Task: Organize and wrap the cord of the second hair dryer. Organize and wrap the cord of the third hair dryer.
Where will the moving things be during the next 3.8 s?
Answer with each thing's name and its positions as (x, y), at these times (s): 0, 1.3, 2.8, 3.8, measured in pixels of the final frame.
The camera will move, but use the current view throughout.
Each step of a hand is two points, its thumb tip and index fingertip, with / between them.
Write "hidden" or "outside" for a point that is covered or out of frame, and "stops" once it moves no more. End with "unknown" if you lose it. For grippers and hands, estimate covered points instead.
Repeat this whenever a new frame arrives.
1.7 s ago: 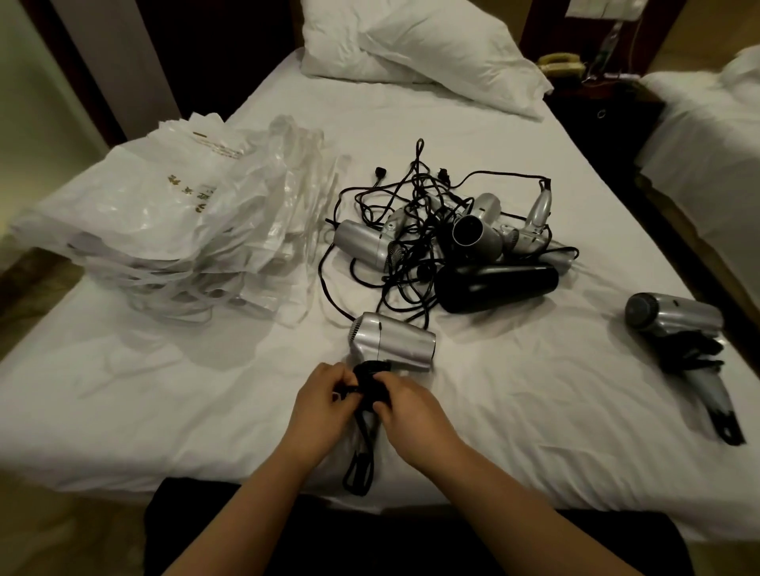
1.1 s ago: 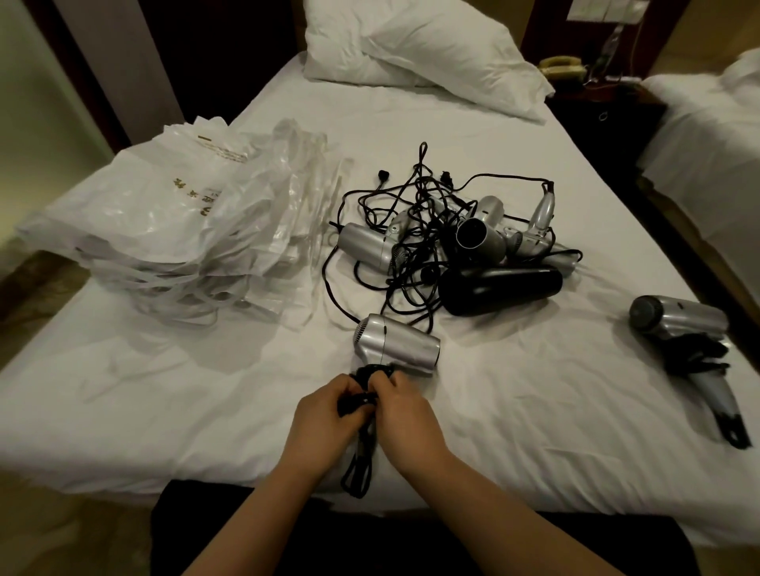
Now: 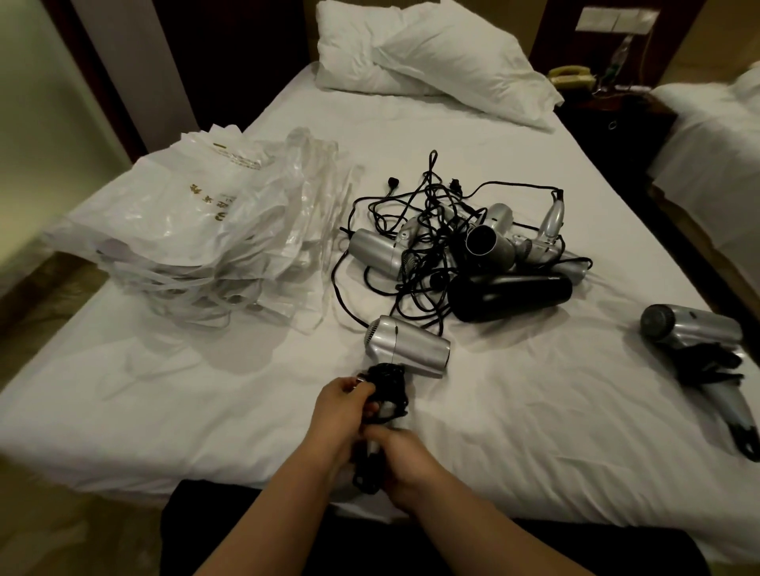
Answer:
silver hair dryer with black cord: (398, 361) (446, 338) (643, 357) (639, 363)
left hand: (368, 386)/(374, 389) (384, 355)/(403, 356) (619, 378)/(592, 336) (624, 376)/(624, 341)
right hand: (354, 437)/(344, 435) (445, 380)/(437, 406) (642, 398)/(633, 403) (630, 409)/(641, 403)

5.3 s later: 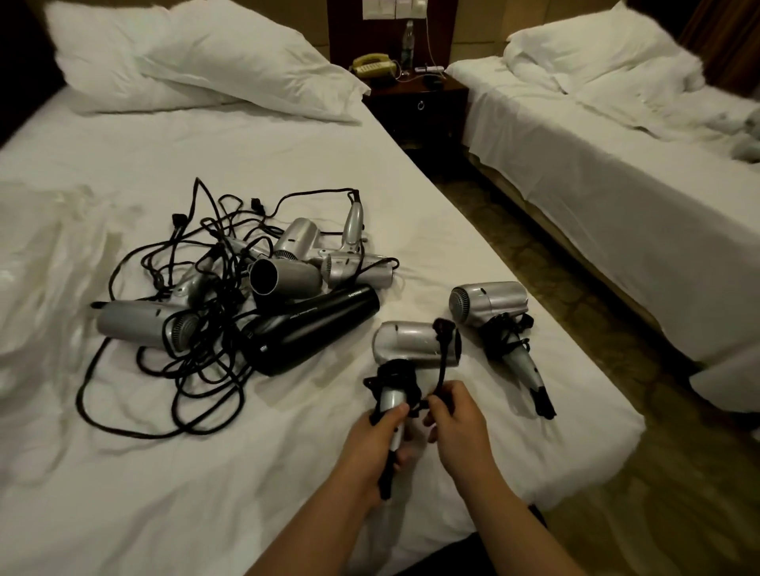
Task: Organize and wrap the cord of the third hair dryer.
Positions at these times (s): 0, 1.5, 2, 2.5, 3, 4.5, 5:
silver hair dryer with black cord: (406, 359) (322, 414) (340, 408) (344, 398) (370, 395) (363, 417) (359, 418)
left hand: (407, 407)/(410, 418) (302, 449)/(318, 490) (315, 449)/(318, 470) (325, 456)/(302, 461) (335, 461)/(290, 430) (306, 447)/(299, 433) (333, 440)/(338, 437)
right hand: (431, 398)/(427, 403) (325, 438)/(316, 445) (417, 403)/(400, 402) (324, 428)/(322, 445) (297, 425)/(294, 418) (302, 459)/(306, 422) (357, 438)/(338, 419)

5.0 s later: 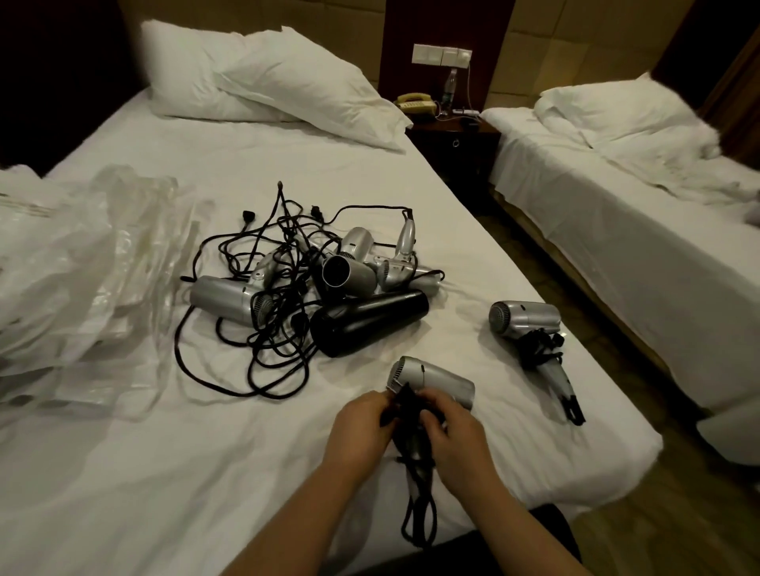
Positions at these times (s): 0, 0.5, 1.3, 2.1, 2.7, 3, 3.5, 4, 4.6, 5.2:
silver hair dryer with black cord: (423, 393) (420, 392) (413, 381) (415, 382) (404, 388) (423, 375) (401, 385) (421, 376) (474, 366) (479, 359)
left hand: (396, 411)/(401, 409) (390, 403)/(394, 406) (371, 403)/(379, 412) (396, 373)/(405, 381) (403, 335)/(402, 338) (409, 346)/(410, 345) (365, 407)/(368, 411) (424, 389)/(414, 392) (476, 385)/(456, 366) (439, 377)/(442, 360)
right hand: (423, 408)/(408, 389) (428, 403)/(411, 390) (387, 438)/(394, 414) (397, 426)/(379, 431) (380, 449)/(373, 469) (399, 409)/(388, 441) (428, 415)/(404, 464) (443, 406)/(408, 434) (513, 392)/(494, 417) (512, 382)/(505, 371)

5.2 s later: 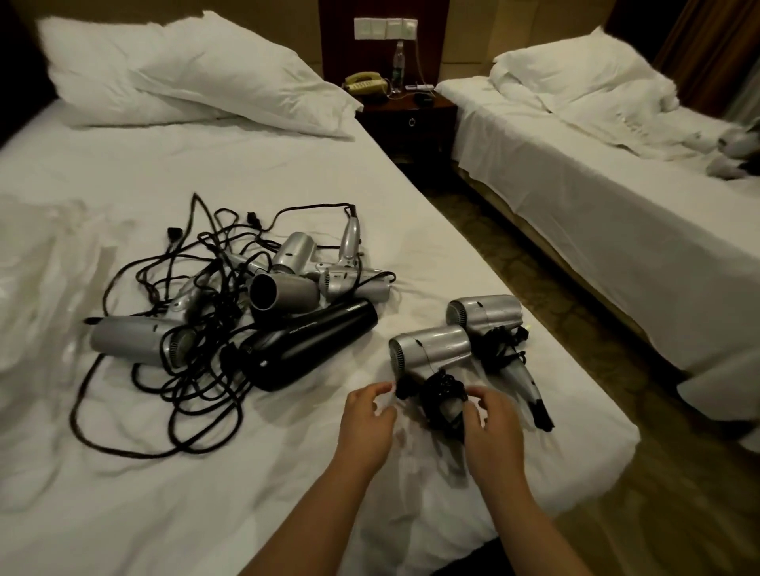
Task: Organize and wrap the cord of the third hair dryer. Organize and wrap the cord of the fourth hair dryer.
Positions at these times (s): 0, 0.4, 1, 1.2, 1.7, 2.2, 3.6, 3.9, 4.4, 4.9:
silver hair dryer with black cord: (148, 338) (148, 338) (146, 336) (152, 330) (7, 258) outside (100, 447) (142, 513) outside (84, 558)
left hand: (388, 401)/(391, 379) (267, 381)/(275, 357) (149, 339)/(156, 360) (167, 313)/(172, 353) (49, 282)/outside outside outside/(89, 541) outside outside outside
right hand: (468, 398)/(460, 386) (279, 372)/(273, 355) (194, 377)/(197, 334) (200, 396)/(202, 359) (168, 372)/(177, 328) (32, 435)/(63, 418) (84, 504)/(64, 317) (98, 568)/(96, 386) (160, 499)/(151, 455) (151, 452)/(125, 494)

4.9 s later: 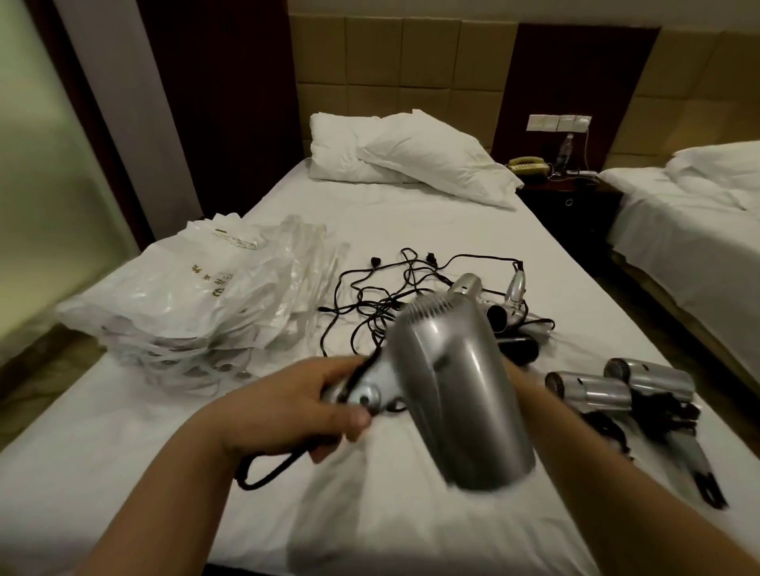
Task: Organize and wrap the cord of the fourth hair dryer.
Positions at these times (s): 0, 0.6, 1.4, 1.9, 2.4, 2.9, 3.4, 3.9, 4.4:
silver hair dryer with black cord: (442, 380) (374, 307) (464, 379) (360, 262) (386, 336) (468, 444) (386, 240) (324, 233) (371, 324)
left hand: (374, 425)/(383, 397) (362, 340)/(346, 296) (410, 409)/(417, 347) (343, 285)/(343, 287) (371, 334)/(336, 329) (411, 459)/(412, 400) (355, 288)/(358, 278) (318, 271)/(305, 262) (353, 355)/(332, 312)
right hand: (431, 363)/(435, 371) (407, 418)/(417, 422) (436, 387)/(428, 399) (396, 410)/(400, 407) (405, 414)/(400, 414) (406, 326)/(430, 331) (409, 384)/(407, 411) (432, 283)/(429, 293) (436, 406)/(435, 416)

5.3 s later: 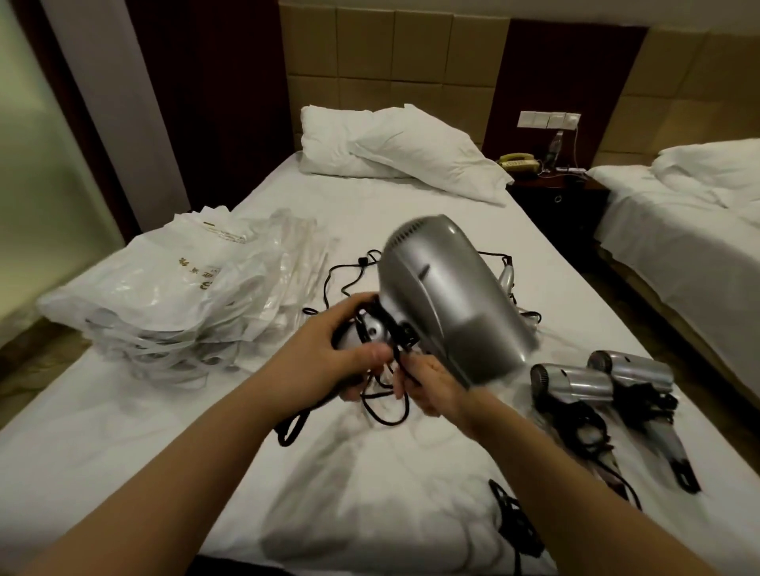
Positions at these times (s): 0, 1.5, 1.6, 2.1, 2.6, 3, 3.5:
silver hair dryer with black cord: (437, 303) (474, 481) (487, 452) (429, 292) (392, 345) (458, 426) (460, 315)
left hand: (395, 359)/(396, 302) (405, 478)/(400, 427) (402, 446)/(417, 390) (390, 322)/(373, 290) (362, 341)/(351, 305) (414, 424)/(411, 338) (380, 349)/(398, 303)
right hand: (389, 360)/(395, 392) (421, 344)/(456, 356) (439, 371)/(454, 387) (407, 408)/(396, 452) (420, 380)/(424, 383) (408, 316)/(441, 315) (438, 379)/(432, 379)

